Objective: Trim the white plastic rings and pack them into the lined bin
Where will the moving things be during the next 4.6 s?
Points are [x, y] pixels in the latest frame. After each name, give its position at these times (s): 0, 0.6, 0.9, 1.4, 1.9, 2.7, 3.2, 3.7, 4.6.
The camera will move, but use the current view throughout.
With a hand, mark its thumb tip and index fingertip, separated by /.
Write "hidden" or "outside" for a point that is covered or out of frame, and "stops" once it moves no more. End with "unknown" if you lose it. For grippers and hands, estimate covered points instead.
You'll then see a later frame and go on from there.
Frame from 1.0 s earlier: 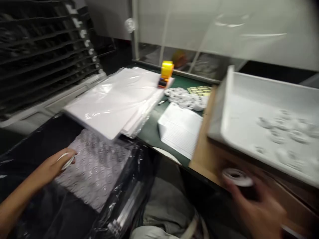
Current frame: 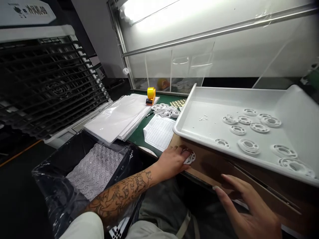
white sheet in clear plastic: [117, 116] [117, 116] [117, 116] [117, 116] [117, 116] [117, 116] [114, 116] [115, 109] [110, 113]
left hand: [190, 168]/[190, 153] [185, 163]/[184, 151] [188, 167]/[189, 154] [189, 163]/[190, 152] [187, 160]/[190, 155] [108, 137]/[110, 138] [112, 137]/[113, 135] [106, 120]/[103, 122] [98, 140]/[95, 136]
right hand: [219, 187]/[220, 175] [194, 166]/[191, 153] [196, 166]/[194, 153] [198, 167]/[197, 154] [198, 166]/[196, 152] [200, 165]/[198, 160] stops

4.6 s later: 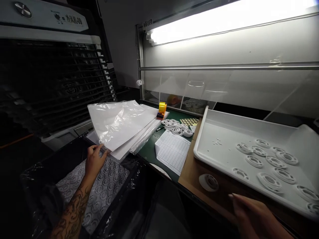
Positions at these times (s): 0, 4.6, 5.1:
white sheet in clear plastic: [121, 121] [95, 202] [103, 199]
left hand: [106, 148]/[102, 143] [76, 173]/[72, 174] [66, 173]/[59, 175]

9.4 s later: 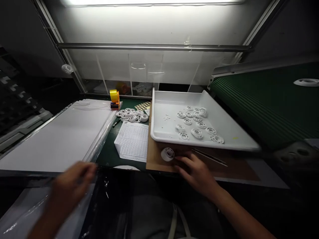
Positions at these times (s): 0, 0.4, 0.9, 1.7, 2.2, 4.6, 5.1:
small stack of white plastic rings: [167, 154] [173, 156] [179, 160] [185, 185] [158, 201] [92, 208] hidden
left hand: [114, 174]/[116, 173] [169, 166]/[172, 156] [183, 168]/[176, 168] [190, 199]/[188, 193] [167, 218]/[161, 216] [97, 214]/[96, 209] unknown
right hand: [176, 164]/[172, 158] [177, 167]/[172, 157] [203, 168]/[199, 165] [188, 197]/[187, 194] [166, 204]/[167, 211] unknown

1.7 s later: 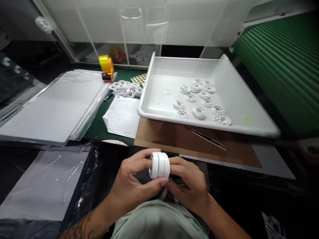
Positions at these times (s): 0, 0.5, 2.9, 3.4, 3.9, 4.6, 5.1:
small stack of white plastic rings: [159, 165] [121, 178] [94, 170] hidden hidden hidden hidden
thick stack of white plastic rings: hidden hidden hidden hidden [192, 94] [206, 104] [209, 101]
left hand: [167, 177]/[165, 172] [136, 192]/[130, 189] [99, 174]/[98, 170] unknown
right hand: [163, 176]/[161, 174] [129, 182]/[136, 186] unknown

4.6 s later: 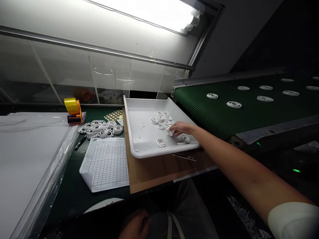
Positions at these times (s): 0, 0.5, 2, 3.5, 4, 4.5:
thick stack of white plastic rings: [171, 131] [172, 129] [161, 129] [224, 86] [204, 93] [188, 142]
right hand: [165, 130]/[167, 131] [165, 128]/[168, 129] [160, 135]/[162, 132] [211, 94]/[216, 93] [202, 94]/[207, 94] [182, 149]/[187, 144]

